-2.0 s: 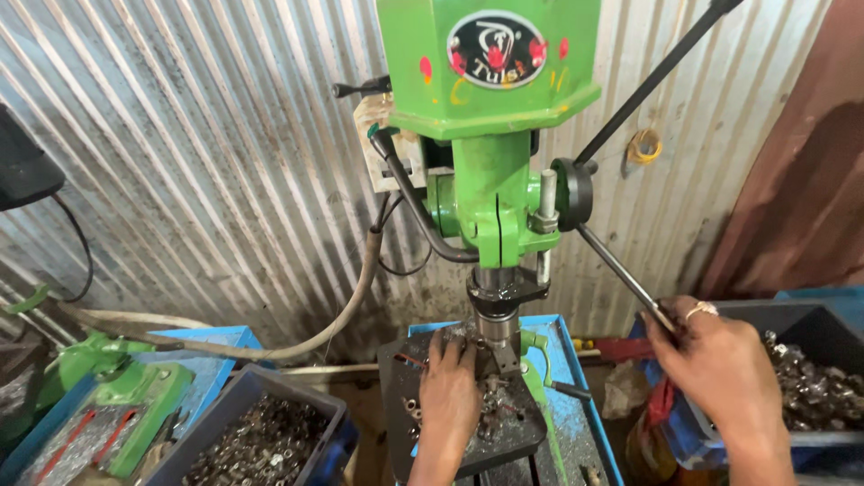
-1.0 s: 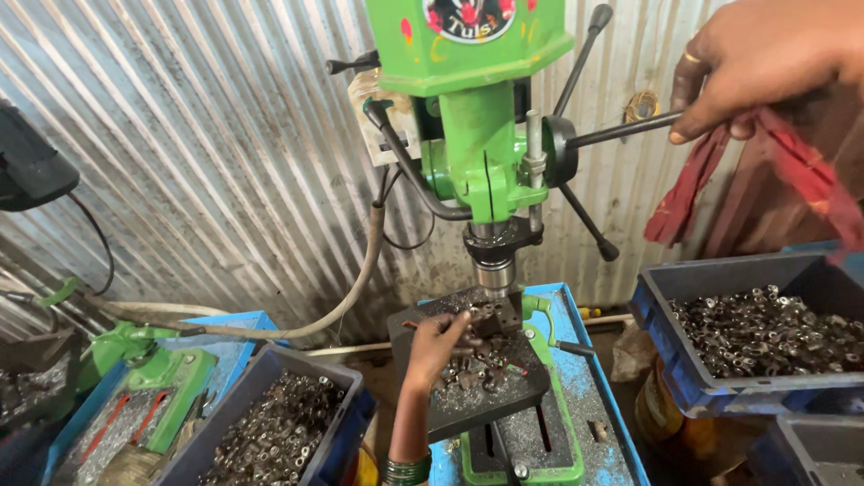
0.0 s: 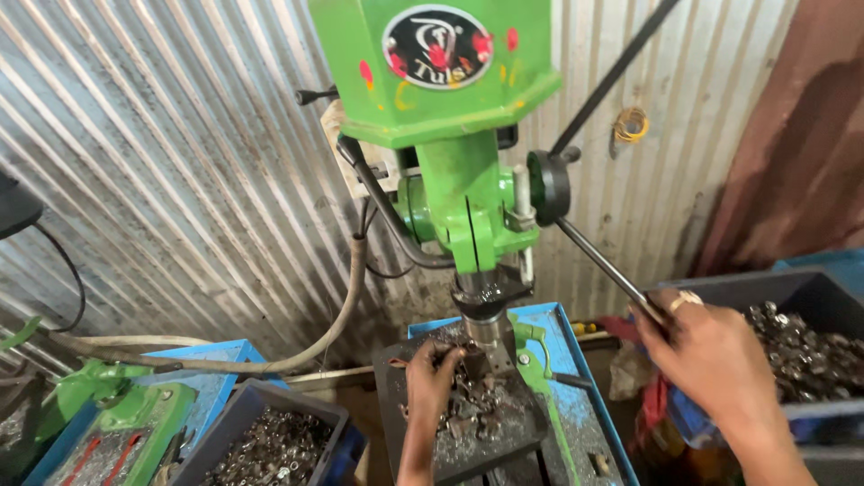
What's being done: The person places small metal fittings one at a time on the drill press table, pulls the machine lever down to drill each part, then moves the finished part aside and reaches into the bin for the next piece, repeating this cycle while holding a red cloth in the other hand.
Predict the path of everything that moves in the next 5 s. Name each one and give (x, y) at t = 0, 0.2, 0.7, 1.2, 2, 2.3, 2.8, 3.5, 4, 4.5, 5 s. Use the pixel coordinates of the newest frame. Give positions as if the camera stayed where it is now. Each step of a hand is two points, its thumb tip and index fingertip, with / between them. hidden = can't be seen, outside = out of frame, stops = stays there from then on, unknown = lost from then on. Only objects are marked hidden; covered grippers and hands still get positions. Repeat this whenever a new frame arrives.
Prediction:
black three-spoke drill press feed lever: (601, 262) (602, 247) (611, 240) (614, 234) (606, 156) (602, 142) (600, 124) stops
red cloth: (653, 392) (673, 375) (687, 363) (700, 367) (759, 181) (752, 130) (716, 66) (715, 73) (720, 74) (716, 82) (725, 84)
small metal fitting: (468, 350) (469, 341) (473, 336) (470, 341) (367, 367) hidden hidden hidden hidden hidden hidden
left hand: (460, 351)/(451, 353) (461, 346)/(451, 348) (467, 342)/(453, 343) (466, 346)/(456, 345) (365, 375)/(358, 366) (469, 400)/(461, 363) (497, 391)/(481, 353) (497, 375)/(476, 330) (484, 380)/(462, 357) (480, 382)/(459, 358) (493, 410)/(478, 390)
right hand: (639, 311)/(656, 303) (643, 299)/(659, 286) (661, 284)/(673, 272) (662, 287)/(683, 271) (678, 165)/(687, 152) (671, 142)/(690, 126) (676, 114)/(691, 100) (682, 128)/(695, 115) (687, 150)/(698, 136) stops

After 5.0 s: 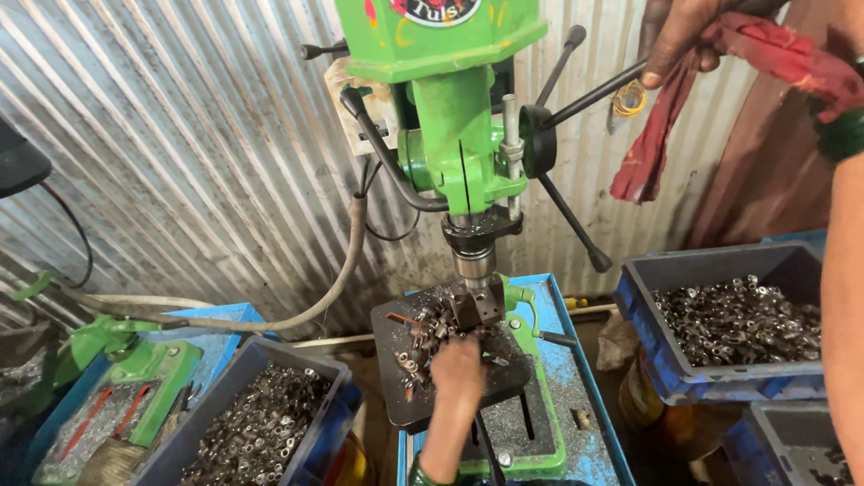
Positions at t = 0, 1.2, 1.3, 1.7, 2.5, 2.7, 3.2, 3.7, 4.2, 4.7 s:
black three-spoke drill press feed lever: (594, 96) (597, 206) (590, 219) (583, 229) (607, 107) (610, 190) (592, 223) (608, 139) (601, 105) (603, 114)
red cloth: (715, 51) (665, 325) (637, 335) (629, 346) (753, 96) (699, 307) (631, 329) (741, 207) (734, 94) (745, 117)
left hand: (483, 368)/(471, 349) (449, 321)/(456, 301) (461, 332)/(455, 299) (441, 347)/(450, 304) (449, 344)/(457, 297) (450, 345)/(458, 300) (453, 348)/(456, 302) (462, 311)/(458, 298) (452, 299)/(455, 317) (463, 300)/(462, 319)
right hand: (681, 116)/(689, 107) (631, 249)/(645, 238) (620, 267)/(637, 262) (615, 281)/(629, 272) (663, 112)/(675, 100) (655, 226)/(658, 204) (625, 267)/(639, 257) (656, 164)/(664, 154) (666, 100)/(670, 92) (667, 117)/(677, 104)

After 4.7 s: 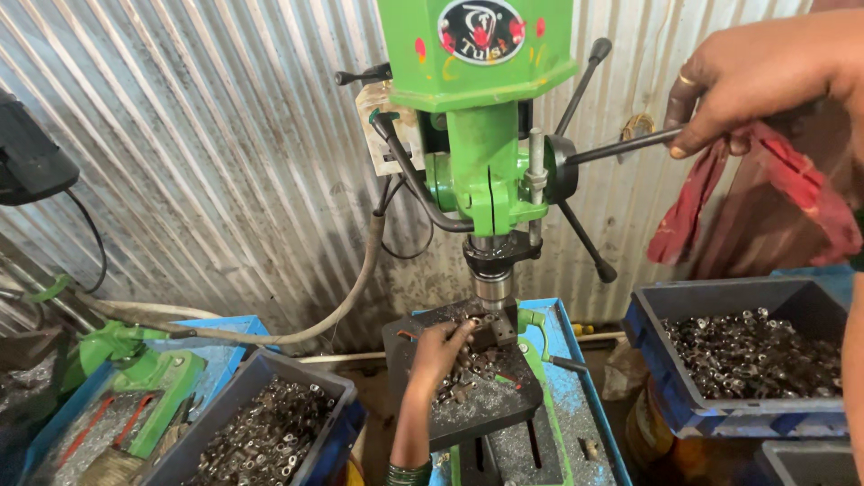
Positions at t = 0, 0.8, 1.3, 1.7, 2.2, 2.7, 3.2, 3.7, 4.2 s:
black three-spoke drill press feed lever: (618, 147) (609, 250) (613, 240) (625, 140) (627, 143) (615, 147) stops
red cloth: (756, 155) (648, 359) (662, 357) (765, 138) (714, 192) (751, 156) (742, 159) (748, 157) (739, 162)
small metal fitting: (478, 321) (474, 330) (479, 325) (476, 317) (392, 387) hidden hidden hidden hidden
small metal fitting: hidden hidden hidden hidden hidden (433, 338) (471, 322) stops
left hand: (473, 322)/(471, 341) (470, 332)/(457, 332) (475, 330)/(460, 328) (477, 324)/(461, 322) (396, 378)/(375, 368) (440, 349)/(429, 335) (466, 331)/(457, 322) stops
right hand: (680, 152)/(690, 140) (645, 306)/(658, 289) (650, 292)/(660, 280) (695, 141)/(700, 128) (697, 145)/(691, 129) (677, 152)/(691, 140) (672, 152)/(679, 146) stops

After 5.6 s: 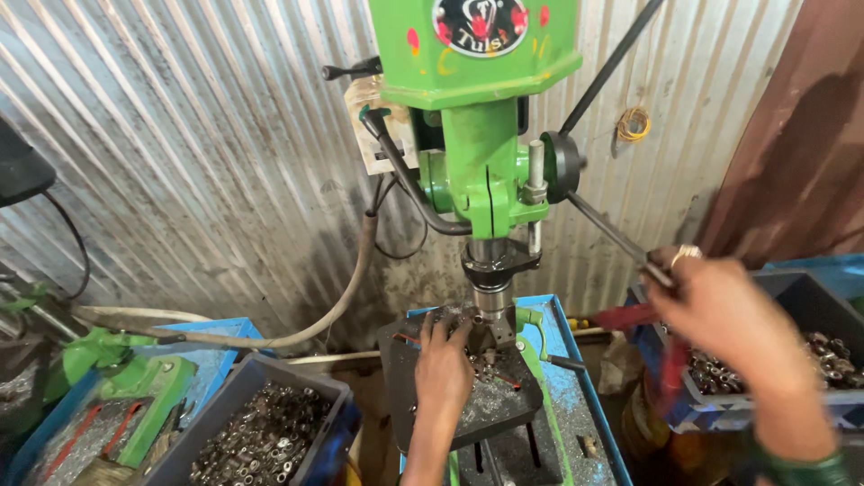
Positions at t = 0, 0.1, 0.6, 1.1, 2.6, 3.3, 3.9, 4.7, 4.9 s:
black three-spoke drill press feed lever: (609, 231) (626, 206) (619, 129) (630, 196) (627, 128) (617, 130) (615, 132) (615, 147) (621, 208)
red cloth: (668, 351) (723, 315) (743, 113) (743, 295) (718, 159) (748, 114) (749, 120) (755, 155) (714, 320)
small metal fitting: (473, 320) (475, 318) (467, 320) (475, 319) (296, 392) hidden hidden hidden hidden
small metal fitting: hidden hidden hidden hidden hidden hidden (418, 375) (476, 319) (476, 323)
left hand: (455, 355)/(467, 319) (457, 352)/(468, 317) (451, 326)/(452, 330) (467, 322)/(459, 322) (336, 376)/(327, 380) (439, 418)/(431, 398) (431, 380)/(425, 370) (477, 327)/(470, 318) (475, 332)/(464, 323)
right hand: (646, 278)/(652, 261) (680, 245)/(683, 235) (683, 130)/(695, 116) (679, 227)/(680, 206) (696, 124)/(665, 122) (680, 126)/(688, 112) (676, 131)/(679, 120) (679, 159)/(687, 149) (663, 239)/(665, 218)

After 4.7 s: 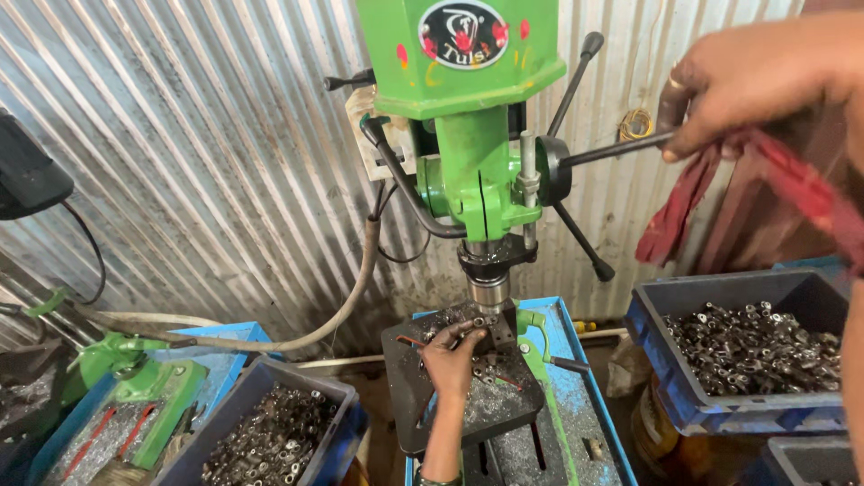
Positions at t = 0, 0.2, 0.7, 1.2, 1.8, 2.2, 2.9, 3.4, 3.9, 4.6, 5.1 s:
black three-spoke drill press feed lever: (612, 150) (618, 210) (599, 248) (612, 231) (618, 134) (623, 177) (601, 248) (624, 200) (624, 128) (617, 131) (606, 138)
red cloth: (749, 155) (712, 319) (650, 363) (677, 345) (748, 124) (754, 252) (642, 356) (726, 299) (722, 141) (737, 120) (728, 139)
small metal fitting: (479, 321) (479, 326) (469, 325) (472, 318) (470, 329) (478, 324) (472, 334) (476, 321) (294, 399) hidden hidden
small metal fitting: hidden hidden hidden hidden hidden hidden hidden hidden hidden (446, 354) (475, 320)
left hand: (480, 330)/(473, 320) (478, 334)/(468, 325) (479, 368)/(465, 325) (472, 356)/(469, 320) (467, 336)/(463, 346) (473, 332)/(472, 333) (468, 337)/(451, 336) (473, 326)/(456, 326) (342, 391)/(328, 399) (453, 361)/(445, 349) (473, 323)/(462, 311)
right hand: (675, 161)/(683, 150) (659, 239)/(662, 219) (636, 303)/(651, 289) (648, 273)/(655, 259) (679, 133)/(699, 121) (682, 202)/(690, 188) (638, 303)/(654, 285) (668, 230)/(677, 222) (689, 126)/(697, 110) (672, 132)/(689, 118) (664, 142)/(675, 132)

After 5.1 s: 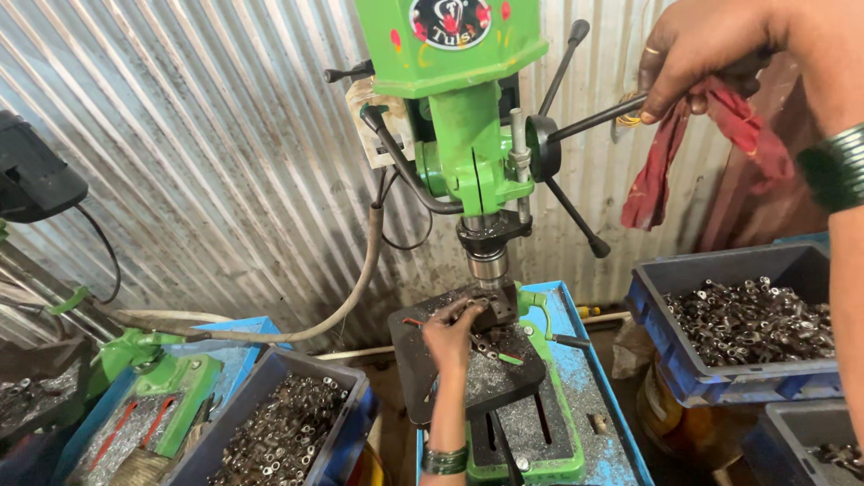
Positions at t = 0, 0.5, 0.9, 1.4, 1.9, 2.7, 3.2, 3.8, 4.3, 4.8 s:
black three-spoke drill press feed lever: (597, 119) (610, 191) (596, 224) (612, 208) (607, 119) (597, 223) (598, 221) (608, 122) (604, 126) (606, 130)
red cloth: (713, 115) (687, 289) (644, 327) (670, 316) (736, 108) (647, 330) (646, 323) (732, 124) (723, 139) (726, 148)
small metal fitting: hidden hidden hidden hidden hidden hidden hidden hidden (465, 326) (480, 302)
left hand: (476, 305)/(465, 295) (484, 309)/(472, 302) (477, 332)/(470, 307) (479, 333)/(473, 300) (470, 315)/(472, 324) (472, 315)/(458, 316) (472, 313)/(461, 313) (395, 349)/(380, 349) (500, 347)/(471, 325) (474, 306)/(469, 295)
right hand: (652, 120)/(663, 110) (647, 223)/(654, 212) (636, 272)/(650, 257) (645, 251)/(660, 234) (668, 120)/(680, 110) (632, 268)/(653, 259) (636, 268)/(647, 256) (666, 127)/(678, 112) (660, 133)/(667, 125) (662, 140)/(668, 131)

